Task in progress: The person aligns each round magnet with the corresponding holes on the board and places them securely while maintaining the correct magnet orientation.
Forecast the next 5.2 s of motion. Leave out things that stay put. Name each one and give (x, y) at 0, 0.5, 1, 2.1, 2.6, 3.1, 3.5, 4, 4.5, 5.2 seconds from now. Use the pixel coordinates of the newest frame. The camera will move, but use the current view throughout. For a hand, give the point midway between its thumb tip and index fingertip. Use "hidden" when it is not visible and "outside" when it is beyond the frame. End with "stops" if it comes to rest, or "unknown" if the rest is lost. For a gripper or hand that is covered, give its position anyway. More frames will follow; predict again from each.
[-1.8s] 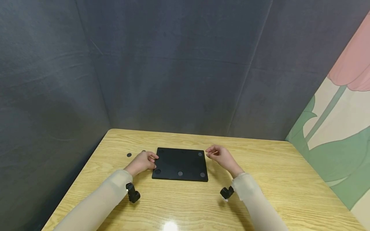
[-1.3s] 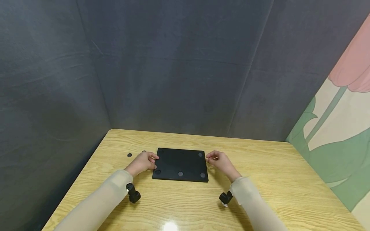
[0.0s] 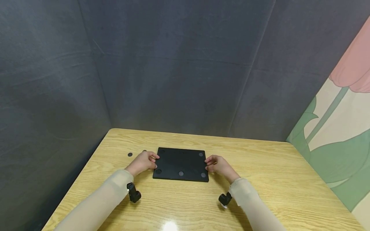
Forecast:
left hand: (162, 163) (162, 163) (162, 163) (138, 138) (142, 150) (143, 158) (143, 160) stops

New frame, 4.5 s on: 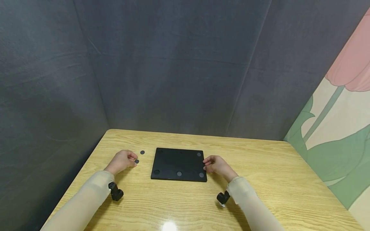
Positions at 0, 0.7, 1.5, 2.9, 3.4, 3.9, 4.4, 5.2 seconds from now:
round dark gray magnet: (136, 162) (137, 161) (137, 161) (163, 143) (175, 143) (179, 148) (180, 151) (180, 152)
left hand: (140, 162) (141, 162) (141, 162) (167, 145) (179, 145) (183, 149) (184, 152) (184, 153)

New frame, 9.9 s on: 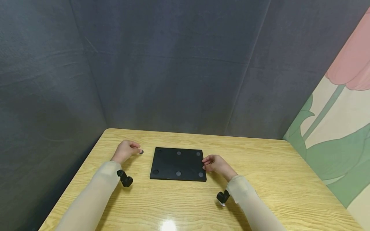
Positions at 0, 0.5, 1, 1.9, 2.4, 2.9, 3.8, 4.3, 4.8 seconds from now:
round dark gray magnet: (141, 152) (141, 152) (141, 152) (141, 152) (141, 152) (141, 151) (152, 150) (156, 155) (157, 161)
left hand: (145, 149) (145, 152) (144, 152) (145, 153) (145, 153) (144, 153) (156, 151) (160, 156) (160, 162)

